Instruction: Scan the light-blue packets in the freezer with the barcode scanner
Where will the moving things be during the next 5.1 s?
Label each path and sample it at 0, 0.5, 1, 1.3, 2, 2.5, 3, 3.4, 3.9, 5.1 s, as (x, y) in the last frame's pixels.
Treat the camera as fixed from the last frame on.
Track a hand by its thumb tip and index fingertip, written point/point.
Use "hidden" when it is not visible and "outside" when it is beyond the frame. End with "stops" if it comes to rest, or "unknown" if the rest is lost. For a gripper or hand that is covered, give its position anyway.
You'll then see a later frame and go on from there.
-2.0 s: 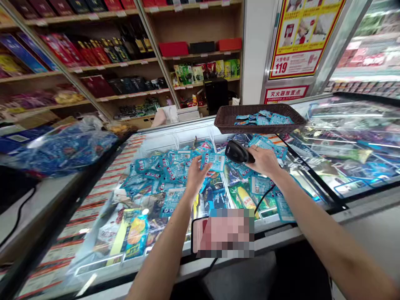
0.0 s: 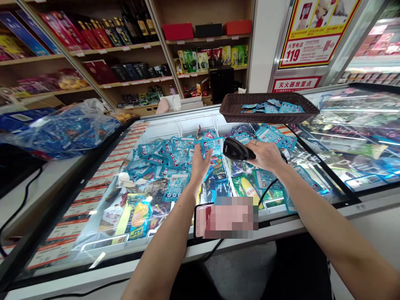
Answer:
black barcode scanner: (236, 150) (243, 144) (245, 142) (245, 142) (244, 143) (241, 146) (239, 148) (238, 149) (238, 149) (248, 137)
light-blue packet: hidden hidden hidden (221, 154) (221, 148) (217, 145) (217, 145) (216, 145) (216, 144) hidden
left hand: (214, 150)/(207, 145) (217, 156)/(220, 146) (225, 158)/(226, 148) (227, 157)/(227, 155) (221, 152)/(214, 147) (214, 152)/(211, 140) (213, 153)/(211, 139) (214, 153)/(211, 139) (213, 153)/(211, 139) (233, 162)/(234, 157)
right hand: (247, 157)/(246, 149) (251, 151)/(253, 145) (254, 150)/(256, 144) (253, 150)/(256, 144) (253, 152)/(254, 145) (250, 153)/(251, 147) (249, 155)/(249, 148) (249, 156)/(248, 149) (249, 156)/(248, 149) (255, 147)/(258, 141)

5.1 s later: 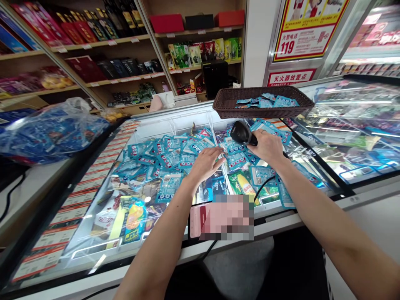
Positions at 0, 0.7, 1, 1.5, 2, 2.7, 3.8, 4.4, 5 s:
black barcode scanner: (242, 133) (243, 133) (242, 132) (236, 139) (233, 144) stops
light-blue packet: hidden (230, 145) (219, 140) (213, 142) (211, 143) (211, 143) hidden hidden hidden
left hand: (226, 160)/(228, 154) (235, 151)/(227, 145) (212, 144)/(208, 140) (207, 146)/(202, 143) (206, 147)/(202, 143) (206, 146)/(202, 142) (192, 155)/(199, 150) (198, 153)/(205, 152) (225, 163)/(216, 153)
right hand: (249, 144)/(252, 137) (250, 143)/(254, 136) (250, 143)/(253, 136) (245, 147)/(247, 140) stops

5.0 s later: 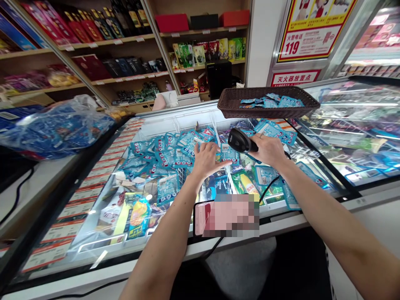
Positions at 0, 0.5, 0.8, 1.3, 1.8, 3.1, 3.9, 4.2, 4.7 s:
black barcode scanner: (241, 141) (239, 142) (237, 143) (229, 141) (230, 141) (245, 130) (244, 131) stops
light-blue packet: (219, 156) (216, 139) (216, 139) (212, 139) (213, 138) hidden hidden hidden hidden
light-blue packet: hidden hidden hidden hidden hidden hidden (221, 147) (218, 148) (206, 138)
left hand: (229, 161)/(221, 152) (212, 149)/(208, 140) (212, 148)/(209, 139) (212, 149)/(208, 139) (212, 148)/(208, 138) (222, 151)/(225, 139) (227, 147)/(224, 147) (222, 149)/(219, 141) (208, 139)/(197, 134)
right hand: (249, 149)/(250, 142) (249, 150)/(249, 142) (248, 151)/(247, 143) (240, 146)/(237, 137) (241, 147)/(240, 140) (252, 140)/(256, 134) stops

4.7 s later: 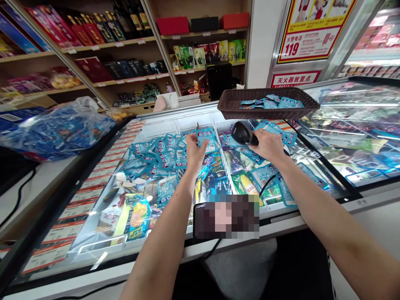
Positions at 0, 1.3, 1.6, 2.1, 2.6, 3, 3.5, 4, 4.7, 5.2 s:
black barcode scanner: (242, 133) (234, 142) (234, 143) (235, 141) (248, 131) (245, 132) (243, 135) (241, 136) (236, 144) (236, 144)
light-blue packet: hidden hidden hidden hidden hidden hidden (219, 148) (220, 144) (215, 141) (215, 141)
left hand: (208, 140)/(197, 135) (206, 140)/(201, 138) (207, 140)/(201, 139) (208, 141)/(200, 135) (211, 150)/(219, 146) (230, 154)/(233, 143) (224, 150)/(219, 146) (224, 153)/(216, 136) (217, 144)/(213, 135) (217, 145)/(214, 134)
right hand: (251, 143)/(255, 137) (245, 149)/(244, 141) (245, 150)/(243, 143) (245, 148)/(246, 141) (254, 141)/(259, 135) (253, 142)/(257, 135) (251, 144)/(254, 137) (249, 146)/(253, 139) (246, 150)/(247, 144) (246, 150)/(246, 144)

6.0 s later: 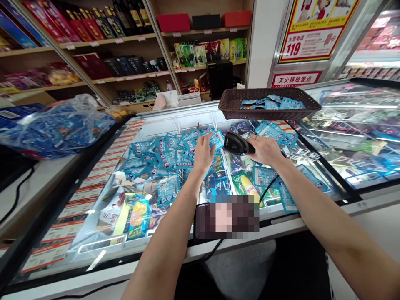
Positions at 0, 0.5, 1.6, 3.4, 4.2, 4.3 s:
black barcode scanner: (237, 144) (237, 136) (256, 120) (310, 122) (283, 124) (281, 124)
bunch of light-blue packets: (277, 133) (277, 133) hidden (274, 128) (260, 144) (258, 146)
left hand: (216, 145)/(213, 133) (218, 156)/(223, 147) (236, 162)/(241, 148) (301, 138)/(297, 127) (277, 133)/(271, 128) (274, 133)/(269, 128)
right hand: (246, 150)/(246, 144) (245, 144)/(246, 136) (265, 130)/(270, 123) (307, 131)/(304, 139) (283, 131)/(286, 136) (281, 132)/(285, 136)

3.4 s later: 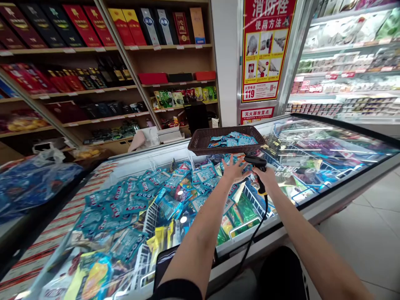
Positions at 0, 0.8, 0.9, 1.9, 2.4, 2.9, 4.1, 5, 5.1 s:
black barcode scanner: (254, 161) (236, 163) (235, 164) (205, 168) (202, 172) (201, 174) (189, 191) (204, 176) (205, 176)
light-blue packet: hidden hidden hidden hidden (185, 187) (168, 185) (169, 186) hidden hidden
bunch of light-blue packets: (231, 167) (223, 181) (221, 183) (202, 192) stops
left hand: (251, 173)/(249, 163) (234, 170)/(231, 165) (232, 171)/(230, 165) (170, 189)/(175, 181) (187, 190)/(185, 181) (167, 187)/(162, 187) (167, 187)/(160, 188) (169, 194)/(173, 190) (166, 194)/(171, 191)
right hand: (253, 168)/(254, 173) (236, 170)/(241, 172) (235, 170)/(240, 172) (210, 176)/(214, 172) (207, 181)/(212, 176) (207, 182)/(211, 177) (197, 194)/(198, 187) (210, 184)/(214, 178) (210, 184)/(214, 177)

